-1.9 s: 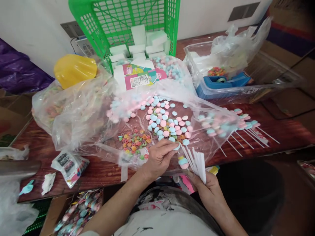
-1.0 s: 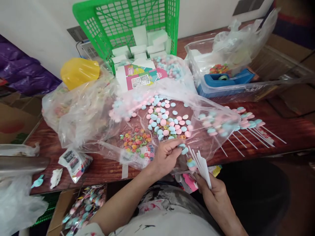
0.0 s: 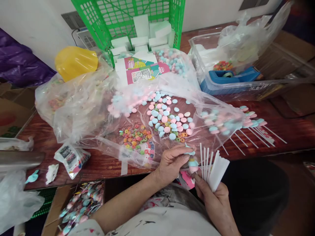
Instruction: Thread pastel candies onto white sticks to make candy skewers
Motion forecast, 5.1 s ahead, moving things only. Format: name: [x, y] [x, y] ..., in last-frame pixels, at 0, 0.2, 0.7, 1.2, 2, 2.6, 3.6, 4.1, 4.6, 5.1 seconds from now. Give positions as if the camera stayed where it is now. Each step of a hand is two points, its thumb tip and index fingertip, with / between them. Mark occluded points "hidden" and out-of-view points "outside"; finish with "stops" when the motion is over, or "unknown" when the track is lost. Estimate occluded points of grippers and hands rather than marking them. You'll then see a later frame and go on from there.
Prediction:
bundle of white sticks: [216, 172] [223, 164] [228, 163] [222, 160] [196, 177] [190, 167] [202, 152] [190, 154] [192, 154] [193, 153]
candy skewer on a white stick: [193, 162] [199, 155] [207, 152] [205, 151] [178, 163] [175, 155] [187, 146] [179, 147] [179, 149] [183, 146]
blue candy disc: [191, 152] [197, 146] [204, 143] [204, 143] [173, 155] [172, 148] [185, 141] [177, 142] [176, 143] [179, 141]
orange candy ring: hidden hidden hidden hidden [160, 143] [165, 140] [181, 136] [173, 139] [171, 140] [175, 137]
left hand: [190, 157]/[196, 153] [186, 147]/[196, 142] [183, 135]/[187, 135] [198, 146]/[200, 141] [166, 149]/[162, 141] [165, 142]/[167, 137] [158, 125]/[160, 126] [166, 132]/[164, 126] [168, 136]/[171, 134] [162, 124]/[161, 126]
right hand: [193, 176]/[198, 192] [201, 169]/[202, 178] [209, 167]/[208, 177] [207, 166]/[209, 175] [187, 181]/[179, 175] [182, 172]/[181, 181] [190, 157]/[193, 168] [185, 158]/[178, 154] [185, 160]/[178, 158] [189, 158]/[182, 151]

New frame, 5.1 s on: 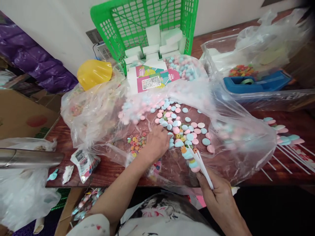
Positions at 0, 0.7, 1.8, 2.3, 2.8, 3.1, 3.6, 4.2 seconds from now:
bundle of white sticks: [204, 171] [205, 171] [223, 173] [244, 183] [253, 187] [259, 193] [250, 189] [270, 191]
candy skewer on a white stick: [192, 161] [192, 162] [211, 164] [215, 167] [213, 170] [214, 175] [216, 175] [229, 171]
blue candy disc: [188, 155] [189, 156] [205, 156] [210, 160] [209, 163] [211, 163] [216, 163] [221, 164]
orange candy ring: [184, 150] hidden [203, 151] [208, 155] [206, 156] [209, 156] [213, 156] [218, 157]
blue candy disc: [176, 147] [179, 147] [206, 145] [209, 148] [205, 151] [207, 155] [213, 159] [222, 152]
left hand: [170, 135]/[169, 136] [181, 151]/[183, 142] [203, 137]/[209, 139] [204, 133]/[213, 133] [203, 132]/[207, 144] [212, 136]/[211, 152] [231, 147]/[218, 159] [231, 136]/[232, 154]
right hand: [199, 176]/[191, 167] [201, 177]/[192, 172] [212, 181]/[207, 186] [217, 185]/[221, 206] [222, 190]/[222, 206] [223, 192]/[224, 206] [220, 191]/[222, 209] [237, 188]/[237, 209]

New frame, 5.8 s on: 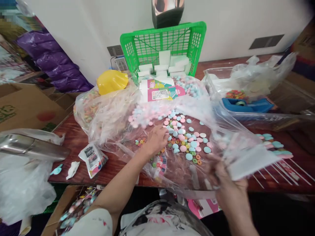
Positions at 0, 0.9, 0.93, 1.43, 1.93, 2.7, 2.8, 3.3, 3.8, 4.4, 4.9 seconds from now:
bundle of white sticks: [249, 164] [217, 166] [216, 166] [212, 166] [198, 170] [204, 170] [201, 170] [215, 168] [239, 164] [240, 167] [224, 174]
candy skewer on a white stick: hidden [200, 157] [199, 157] [196, 156] [186, 158] [188, 160] [186, 161] [202, 157] [219, 153] [220, 155] [207, 162]
blue candy disc: hidden hidden hidden hidden [178, 142] [182, 145] [183, 144] [202, 151] [220, 157] [221, 159] [208, 164]
left hand: [168, 135]/[169, 135] [173, 132]/[177, 134] [173, 132]/[177, 133] [177, 136]/[181, 130] [180, 146]/[178, 138] [178, 147]/[185, 144] [178, 149]/[189, 146] [196, 166]/[209, 161] [193, 162]/[196, 162] [202, 167]/[203, 165] [199, 151]/[196, 148]
right hand: [215, 161]/[210, 156] [200, 164]/[194, 159] [199, 164]/[194, 160] [197, 164]/[192, 169] [195, 175]/[188, 171] [193, 172]/[189, 178] [191, 172]/[188, 178] [200, 169]/[197, 174] [218, 166]/[215, 173] [219, 168]/[220, 182] [208, 175]/[211, 188]

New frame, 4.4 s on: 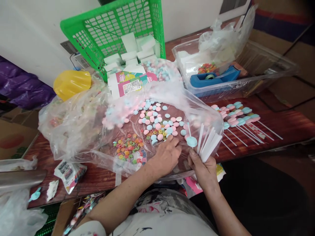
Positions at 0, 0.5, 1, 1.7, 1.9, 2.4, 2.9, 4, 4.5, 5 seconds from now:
bundle of white sticks: [209, 145] [195, 156] [177, 159] [175, 158] [180, 159] [195, 151] [193, 155] [181, 155] [176, 155] [172, 156]
candy skewer on a white stick: [191, 138] [179, 148] [165, 152] [164, 150] [166, 152] [180, 143] [178, 146] [170, 147] [166, 149] [166, 146]
blue candy disc: [192, 142] [181, 150] [167, 154] [166, 153] [170, 156] [181, 147] [180, 149] [172, 151] [168, 152] [170, 149]
yellow-green candy ring: hidden [162, 137] [150, 138] [155, 141] [163, 141] [179, 142] [177, 145] [169, 147] [165, 148] [166, 144]
blue candy disc: hidden hidden hidden hidden hidden hidden hidden [149, 133] [151, 135] [155, 135]
left hand: [178, 153]/[180, 151] [165, 141]/[164, 139] [151, 143]/[145, 140] [155, 142]/[148, 124] [164, 152]/[158, 133] [155, 144]/[156, 146] [152, 140]/[155, 136] [149, 136]/[152, 131] [150, 138]/[150, 131] [156, 141]/[155, 131]
right hand: [190, 151]/[193, 164] [181, 161]/[185, 172] [170, 164]/[164, 158] [168, 162]/[168, 170] [168, 164]/[170, 171] [180, 154]/[184, 168] [179, 157]/[183, 171] [175, 159]/[173, 165] [174, 160]/[170, 163] [175, 160]/[170, 164]

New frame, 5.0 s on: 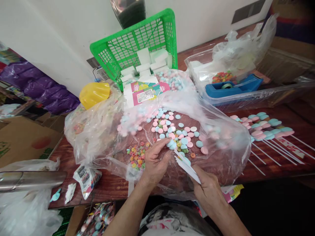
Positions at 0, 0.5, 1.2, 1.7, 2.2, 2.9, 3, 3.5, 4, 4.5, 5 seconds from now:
bundle of white sticks: [189, 169] [192, 171] [202, 170] [222, 161] [215, 162] [196, 166] [195, 167] [187, 170] [191, 167] [199, 163] [203, 164]
candy skewer on a white stick: [182, 157] [180, 160] [185, 160] [202, 153] [200, 154] [185, 157] [185, 158] [185, 160] [184, 157] [187, 157] [184, 161]
blue candy disc: [186, 161] [184, 165] [190, 164] [205, 157] [202, 158] [195, 161] [194, 161] [189, 163] [189, 160] [191, 161] [189, 166]
yellow-green candy ring: [182, 155] [179, 159] [185, 160] [202, 153] [200, 154] hidden hidden hidden hidden [188, 157] hidden
blue candy disc: [172, 145] [171, 148] [178, 156] [199, 147] [196, 148] [183, 153] [182, 154] [180, 156] [180, 153] [184, 153] [180, 157]
green candy ring: hidden hidden hidden hidden hidden [171, 142] [172, 143] [174, 147] [174, 150] [180, 147] [178, 151]
left hand: [172, 152]/[171, 141] [169, 153]/[173, 145] [179, 165]/[183, 155] [179, 154]/[184, 146] [179, 146]/[181, 145] [173, 145]/[172, 140] [174, 147]/[172, 140] [173, 152]/[177, 148] [173, 143]/[171, 141] [181, 149]/[176, 137] [187, 172]/[185, 142]
right hand: [193, 174]/[187, 177] [191, 174]/[181, 169] [194, 175]/[186, 171] [201, 164]/[207, 181] [201, 167]/[199, 174] [196, 172]/[192, 173] [197, 172]/[191, 172] [203, 179]/[195, 179] [199, 173]/[193, 175] [193, 168]/[188, 166] [188, 171]/[195, 185]

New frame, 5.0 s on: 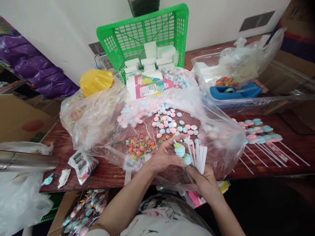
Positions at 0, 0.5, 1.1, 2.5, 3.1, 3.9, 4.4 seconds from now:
bundle of white sticks: [200, 159] [194, 160] [193, 157] [194, 158] [204, 165] [223, 159] [207, 163]
candy skewer on a white stick: [183, 155] [183, 155] [182, 155] [181, 156] [184, 160] [201, 153] [191, 155]
blue candy disc: [187, 159] [187, 160] [184, 159] [183, 160] [188, 163] [203, 157] [193, 158]
blue candy disc: [180, 151] [179, 148] [179, 150] [176, 153] [181, 158] [201, 150] [189, 152]
green candy ring: [178, 146] [174, 143] [175, 145] hidden hidden [200, 144] [187, 147]
left hand: [187, 163]/[186, 137] [190, 150]/[182, 146] [178, 144]/[181, 140] [176, 142]/[180, 139] [178, 147]/[185, 153] [161, 134]/[162, 136] [163, 134]/[165, 133]
right hand: [186, 164]/[190, 177] [187, 166]/[191, 178] [186, 164]/[191, 177] [186, 165]/[189, 179] [188, 168]/[192, 182] [197, 163]/[198, 173] [193, 163]/[194, 176]

